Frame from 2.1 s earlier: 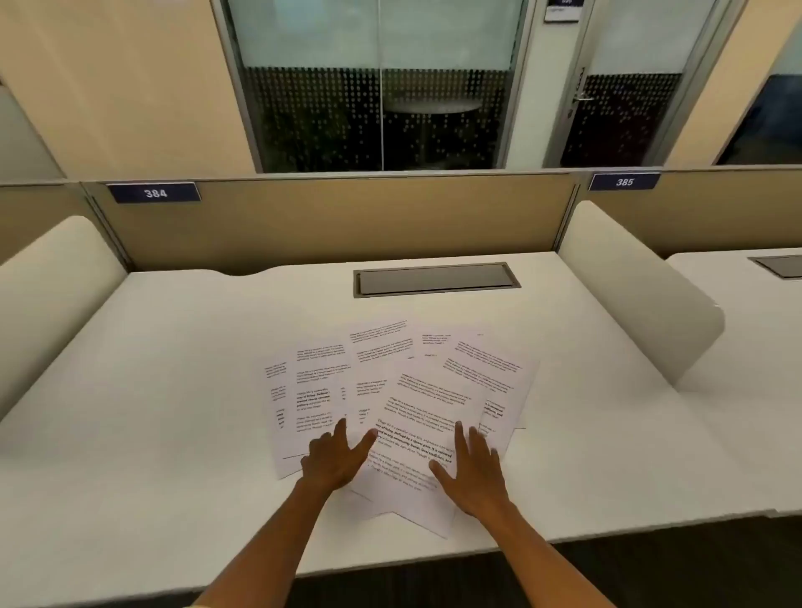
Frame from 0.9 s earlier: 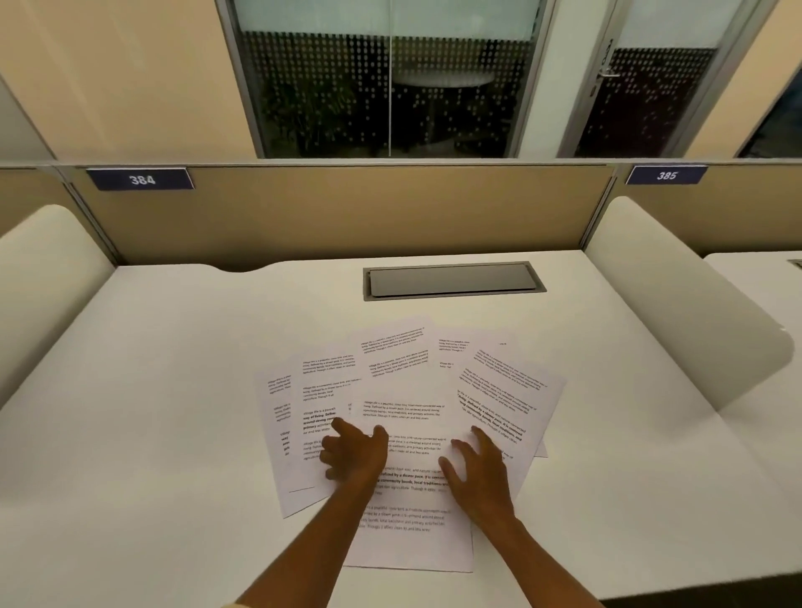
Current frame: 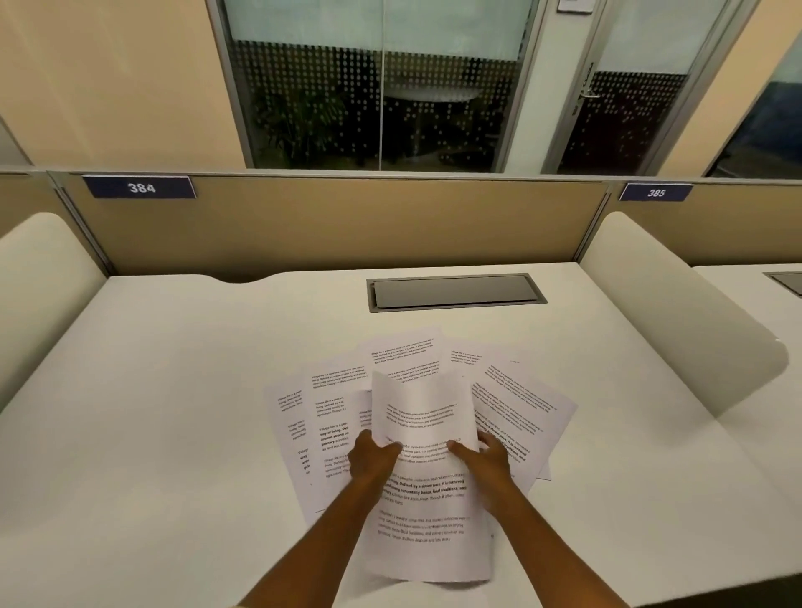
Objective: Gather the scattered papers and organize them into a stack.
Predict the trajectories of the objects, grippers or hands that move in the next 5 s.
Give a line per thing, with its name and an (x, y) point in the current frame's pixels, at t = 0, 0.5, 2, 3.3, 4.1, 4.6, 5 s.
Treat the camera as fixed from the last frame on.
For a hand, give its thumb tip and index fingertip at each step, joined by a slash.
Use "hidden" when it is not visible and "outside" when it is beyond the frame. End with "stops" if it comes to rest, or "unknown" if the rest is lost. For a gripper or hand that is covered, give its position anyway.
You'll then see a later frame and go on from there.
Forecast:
stack of printed white papers: (425, 466) (465, 454) (494, 417) (418, 410) (355, 429) (364, 433) (368, 443)
left hand: (402, 442)/(384, 433) (405, 423)/(392, 414) (459, 380)/(433, 377) (323, 414)/(299, 422) (311, 404)/(293, 415) (319, 398)/(299, 413) (351, 413)/(335, 414)
right hand: (447, 445)/(465, 435) (514, 455)/(522, 456) (515, 386)/(533, 402) (435, 397)/(455, 361) (371, 420)/(398, 379) (373, 412)/(414, 378) (388, 404)/(417, 399)

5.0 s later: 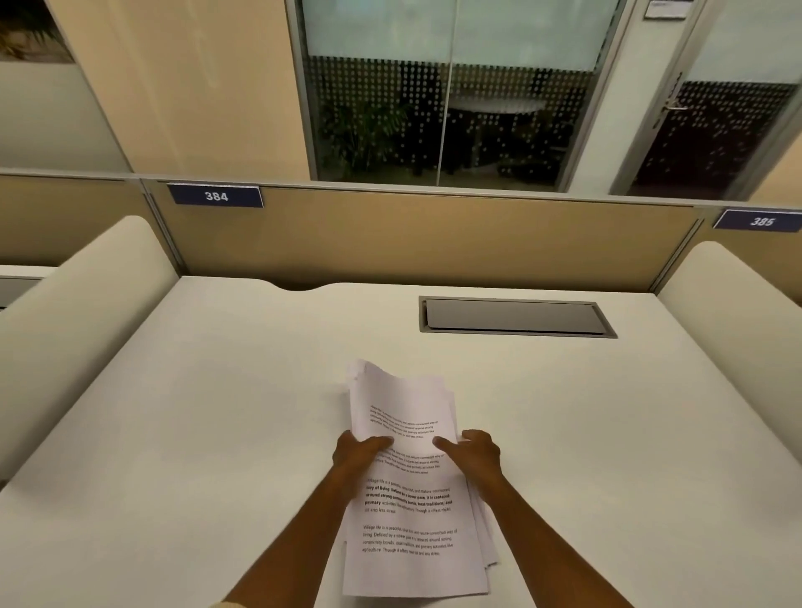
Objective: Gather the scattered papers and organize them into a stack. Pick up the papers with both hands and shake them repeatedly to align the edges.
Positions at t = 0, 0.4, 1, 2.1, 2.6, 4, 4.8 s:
stack of printed white papers: (410, 476) (407, 475) (444, 382) (468, 377) (469, 380) (455, 360) (459, 369)
left hand: (395, 442)/(378, 440) (369, 442)/(361, 428) (407, 366)/(402, 348) (425, 319)/(420, 330) (417, 298)/(424, 324) (409, 273)/(412, 313) (436, 338)/(423, 325)
right hand: (434, 437)/(465, 433) (448, 456)/(470, 442) (485, 371)/(490, 364) (536, 327)/(517, 344) (548, 316)/(531, 345) (478, 322)/(512, 309) (491, 348)/(521, 329)

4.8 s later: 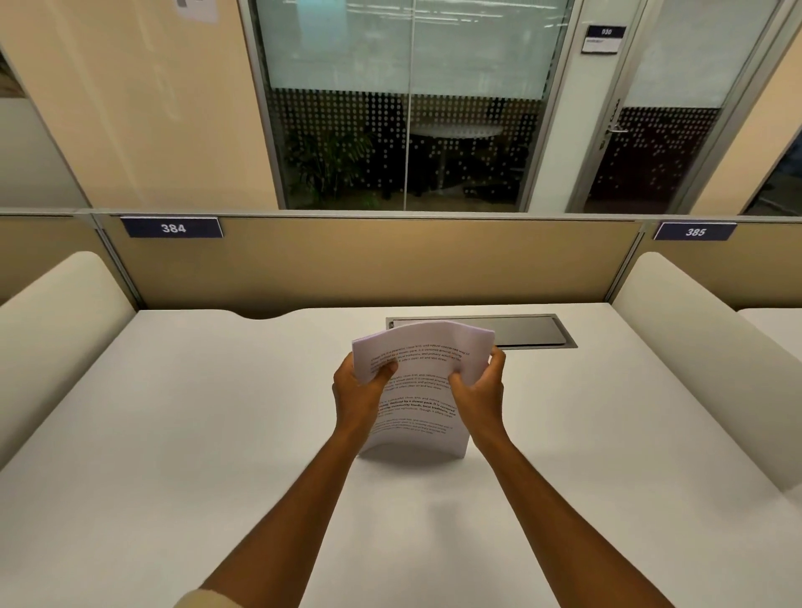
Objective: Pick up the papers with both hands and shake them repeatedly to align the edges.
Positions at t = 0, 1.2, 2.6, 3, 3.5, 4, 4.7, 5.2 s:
stack of printed white papers: (419, 389) (423, 389) (433, 391) (422, 393) (419, 395) (420, 402) (415, 351) (438, 369)
left hand: (393, 359)/(381, 348) (397, 383)/(390, 372) (356, 362)/(356, 355) (352, 375)/(347, 377) (352, 400)/(348, 383) (355, 398)/(353, 389) (398, 297)/(397, 295) (430, 309)/(421, 299)
right hand: (448, 366)/(476, 345) (452, 386)/(468, 369) (493, 375)/(496, 369) (479, 391)/(486, 382) (476, 404)/(482, 390) (474, 409)/(480, 398) (479, 383)/(487, 377) (473, 349)/(474, 342)

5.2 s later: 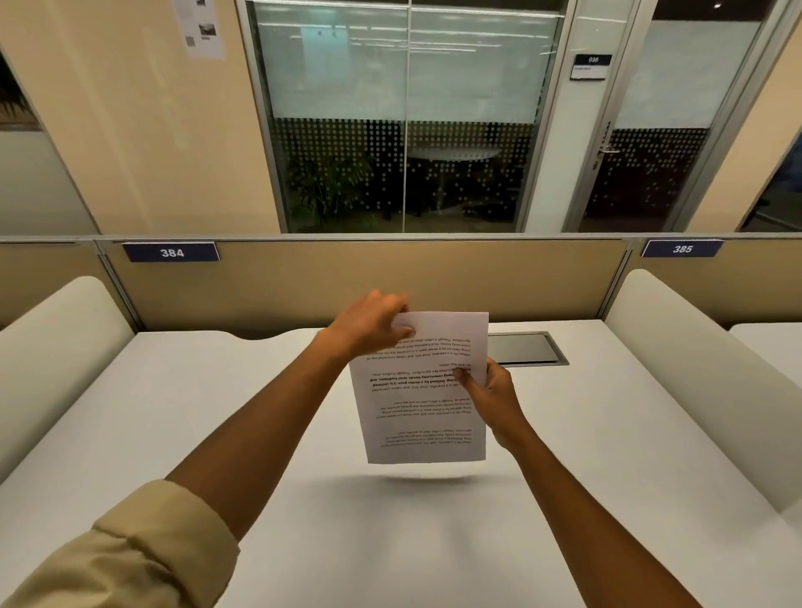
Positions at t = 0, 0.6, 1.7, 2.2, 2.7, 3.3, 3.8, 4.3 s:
stack of printed white papers: (421, 389) (421, 396) (413, 412) (406, 379) (410, 415) (411, 420) (408, 437) (410, 434)
left hand: (412, 330)/(403, 320) (376, 373)/(376, 364) (363, 434)/(366, 419) (357, 358)/(357, 357) (384, 370)/(374, 370) (337, 401)/(339, 393) (328, 449)/(332, 438) (325, 445)/(332, 439)
right hand: (456, 368)/(458, 361) (458, 383)/(462, 372) (447, 420)/(452, 406) (480, 390)/(490, 386) (472, 396)/(468, 393) (475, 404)/(473, 398) (469, 446)/(470, 431) (469, 446)/(470, 431)

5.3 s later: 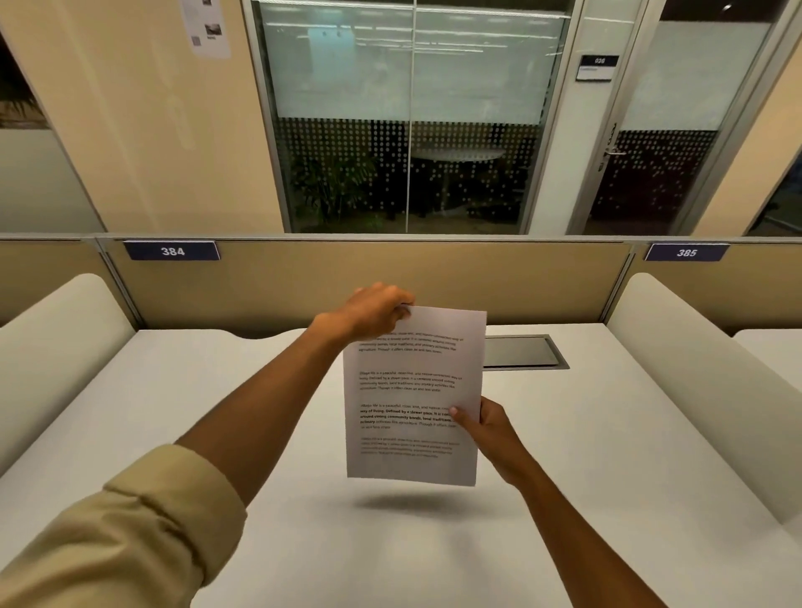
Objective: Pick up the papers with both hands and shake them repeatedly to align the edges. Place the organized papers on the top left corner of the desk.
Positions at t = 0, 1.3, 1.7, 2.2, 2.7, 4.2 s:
stack of printed white papers: (414, 395) (383, 426) (322, 432) (197, 414) (144, 380) (145, 370)
left hand: (404, 311)/(400, 323) (335, 455)/(334, 444) (273, 456)/(271, 453) (143, 429)/(146, 413) (87, 391)/(91, 378) (86, 379)/(94, 382)
right hand: (450, 407)/(446, 397) (438, 439)/(427, 431) (374, 437)/(373, 430) (247, 420)/(246, 412) (186, 384)/(190, 380) (182, 372)/(192, 370)

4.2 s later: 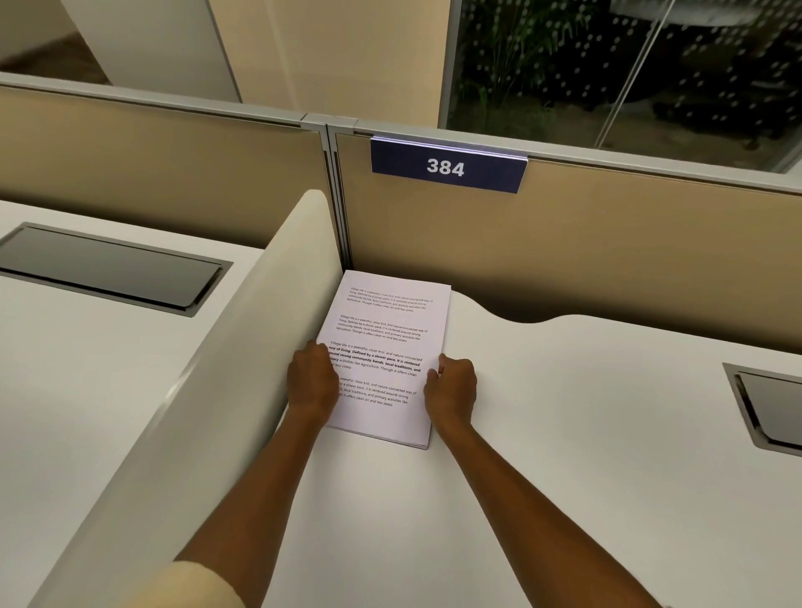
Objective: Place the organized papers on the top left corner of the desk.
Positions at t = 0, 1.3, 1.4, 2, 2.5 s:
left hand: (315, 359)/(320, 362) (316, 357)/(319, 367) (320, 356)/(322, 360) (347, 412)/(294, 360) (312, 428)/(289, 371)
right hand: (434, 369)/(440, 363) (430, 371)/(441, 362) (425, 368)/(438, 365) (392, 460)/(446, 379) (404, 443)/(439, 389)

